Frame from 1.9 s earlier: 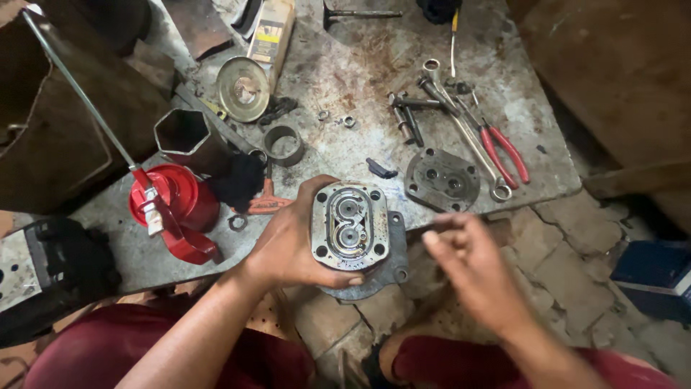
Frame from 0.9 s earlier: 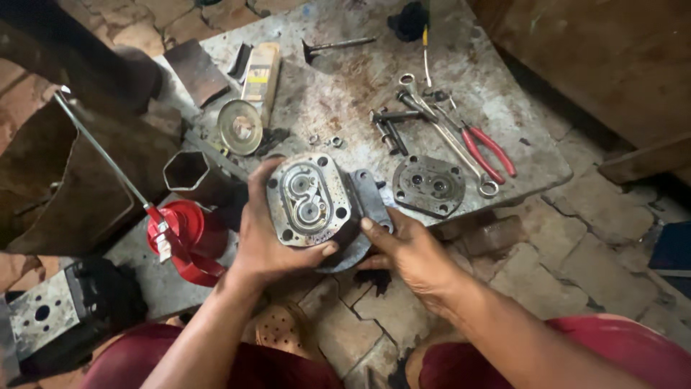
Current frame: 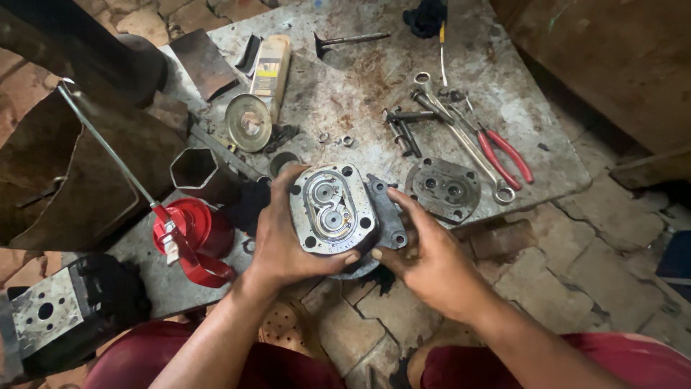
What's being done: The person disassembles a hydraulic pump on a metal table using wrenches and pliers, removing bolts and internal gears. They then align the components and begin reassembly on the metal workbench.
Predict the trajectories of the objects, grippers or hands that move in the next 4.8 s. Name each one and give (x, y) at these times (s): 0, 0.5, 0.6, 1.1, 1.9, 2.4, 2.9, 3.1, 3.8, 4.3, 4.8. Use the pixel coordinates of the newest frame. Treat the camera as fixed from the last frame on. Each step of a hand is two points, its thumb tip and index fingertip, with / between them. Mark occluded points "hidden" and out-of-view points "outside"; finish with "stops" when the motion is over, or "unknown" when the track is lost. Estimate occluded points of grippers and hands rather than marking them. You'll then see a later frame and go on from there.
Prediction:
metal pump housing: (333, 211) (333, 210) (332, 208) (336, 211) (210, 165) (200, 178) (226, 181) (234, 178) (256, 179) (262, 176) (240, 192)
pump mounting flange: (380, 221) (380, 219) (380, 222) (382, 220) (341, 232) (338, 235) (333, 236) (334, 236) (341, 235) (340, 228) (322, 224)
drive gear shaft with bearing block: (328, 206) (329, 205) (328, 203) (335, 208) (258, 200) (246, 201) (256, 212) (262, 209) (289, 218) (294, 221) (274, 237)
left hand: (351, 254)/(297, 166) (356, 250)/(299, 164) (354, 247)/(298, 164) (357, 253)/(303, 166) (146, 194)/(195, 149) (124, 189)/(197, 149) (141, 189)/(248, 154) (151, 181)/(252, 150) (194, 178)/(268, 157) (207, 181)/(263, 159) (178, 197)/(237, 175)
right hand: (374, 254)/(387, 189) (375, 252)/(389, 193) (376, 254)/(393, 196) (381, 247)/(379, 196) (363, 252)/(366, 183) (355, 274)/(352, 195) (345, 302)/(325, 190) (342, 298)/(323, 192) (362, 263)/(336, 194) (363, 228)/(334, 187) (338, 276)/(311, 175)

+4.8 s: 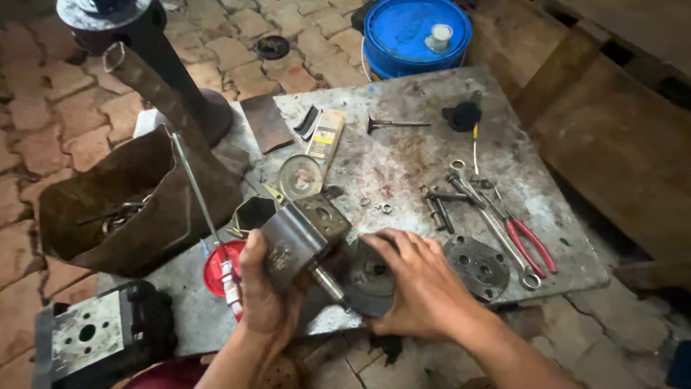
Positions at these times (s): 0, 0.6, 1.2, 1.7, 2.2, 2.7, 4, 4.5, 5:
metal pump housing: (302, 238) (314, 250) (343, 253) (372, 260) (373, 247) (388, 251) (393, 252) (399, 258) (396, 259)
pump mounting flange: (369, 278) (379, 148) stops
drive gear shaft with bearing block: (327, 284) (333, 291) (332, 228) (366, 240) (372, 242) (390, 249) (395, 253) (405, 259) (422, 254)
left hand: (252, 236)/(298, 221) (265, 246)/(313, 229) (334, 261)/(325, 227) (387, 266)/(342, 227) (398, 272)/(341, 219) (412, 288)/(351, 215) (416, 293)/(365, 218) (417, 298)/(368, 217) (412, 296)/(371, 221)
right hand: (378, 331)/(363, 231) (367, 187)/(388, 107) (405, 163)/(418, 107) (467, 297)/(478, 222) (466, 295)/(474, 221) (463, 295)/(469, 218) (452, 286)/(472, 213) (421, 288)/(425, 236) (414, 287)/(418, 248)

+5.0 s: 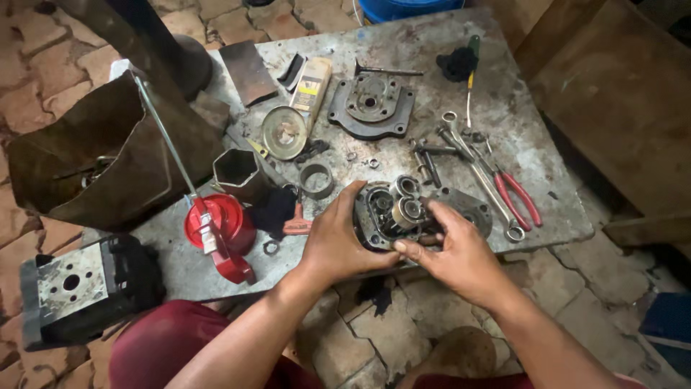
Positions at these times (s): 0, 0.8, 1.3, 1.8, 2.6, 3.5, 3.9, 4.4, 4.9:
metal pump housing: (383, 216) (385, 216) (374, 211) (346, 191) (380, 211) (394, 227) (358, 199) (354, 201) (374, 236)
drive gear shaft with bearing block: (406, 205) (422, 192) (473, 173) (417, 186) (421, 173) stops
left hand: (398, 252)/(360, 178) (405, 256)/(358, 176) (380, 215)/(359, 181) (305, 173)/(348, 175) (399, 252)/(367, 186) (410, 271)/(381, 197) (317, 183)/(351, 177) (301, 174)/(363, 181) (336, 200)/(363, 182)
right hand: (399, 242)/(406, 205) (409, 211)/(427, 159) (470, 174)/(487, 139) (409, 204)/(436, 167) (420, 198)/(411, 186) (406, 204)/(397, 189) (378, 237)/(393, 174) (372, 236)/(390, 173) (403, 241)/(394, 195)

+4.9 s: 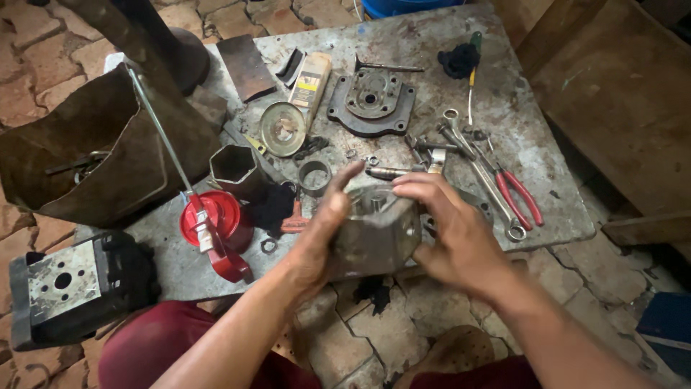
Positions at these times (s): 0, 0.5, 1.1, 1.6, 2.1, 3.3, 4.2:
metal pump housing: (375, 232) (384, 221) (381, 225) (381, 222) (391, 213) (317, 169) (373, 212)
engine valve: (388, 66) (388, 66) (388, 66) (388, 66) (388, 66) (382, 70) (362, 66)
short idler gear: hidden (388, 206) hidden hidden (400, 199) hidden (372, 198)
small bearing block with seal: hidden hidden (400, 222) (399, 220) hidden hidden (370, 225)
left hand: (337, 195)/(364, 177) (363, 204)/(364, 175) (386, 236)/(358, 175) (384, 235)/(357, 174) (399, 285)/(359, 158) (261, 167)/(327, 150) (392, 248)/(350, 179)
right hand: (404, 237)/(395, 190) (438, 205)/(425, 180) (398, 227)/(388, 186) (397, 225)/(392, 185) (408, 192)/(397, 181) (390, 72)/(395, 54) (364, 65)/(376, 60)

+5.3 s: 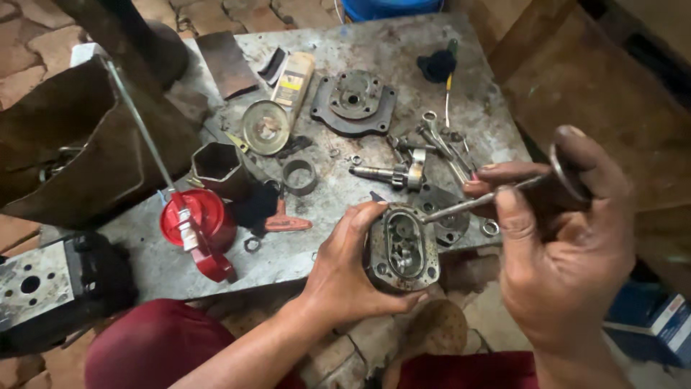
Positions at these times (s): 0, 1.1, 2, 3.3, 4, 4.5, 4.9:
metal pump housing: (402, 249) (396, 238) (400, 239) (331, 194) (263, 161) (262, 167) (285, 174)
engine valve: (507, 192) (514, 184) (485, 187) (482, 177) (415, 199) (457, 167) (491, 154)
short idler gear: (403, 230) (397, 218) (402, 222) hidden (330, 191) stops
small bearing block with seal: (404, 260) (396, 248) (403, 253) (361, 248) stops
left hand: (418, 297)/(383, 202) (411, 288)/(372, 193) (412, 291)/(373, 193) (318, 183)/(314, 155) (203, 147)/(257, 136) (187, 150)/(262, 134) (211, 157)/(301, 149)
right hand: (502, 195)/(553, 146) (486, 198)/(530, 157) (469, 207)/(529, 154) (476, 174)/(518, 126) (422, 223)/(417, 184) (456, 187)/(460, 148) (493, 163)/(499, 130)

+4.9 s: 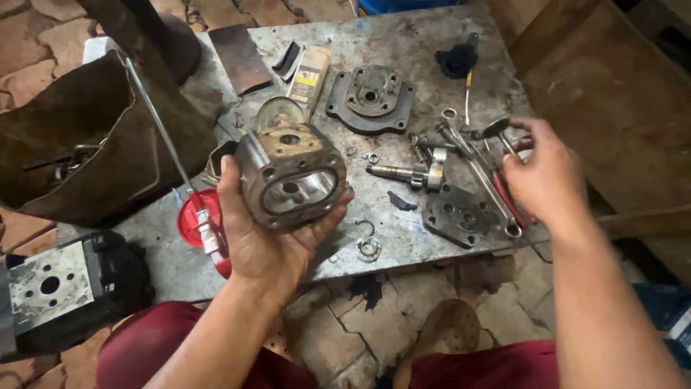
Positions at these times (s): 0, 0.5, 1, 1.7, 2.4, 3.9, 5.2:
metal pump housing: (292, 175) (296, 174) (312, 180) (262, 173) (261, 173) (278, 178) (368, 200)
short idler gear: (337, 192) (337, 192) (337, 192) (337, 192) (337, 192) (348, 193) (459, 207)
small bearing block with seal: (368, 249) (368, 249) (368, 249) (377, 223) (382, 191) hidden (475, 235)
left hand: (216, 162)/(308, 149) (224, 163)/(312, 151) (268, 177)/(310, 155) (168, 173)/(276, 142) (168, 173)/(271, 142) (205, 172)/(288, 149) (392, 219)/(341, 167)
right hand: (509, 156)/(515, 120) (499, 160)/(500, 137) (405, 214)/(411, 187) (364, 243)/(364, 220) (371, 214)/(363, 182) (367, 207)/(357, 174) (465, 233)/(487, 199)

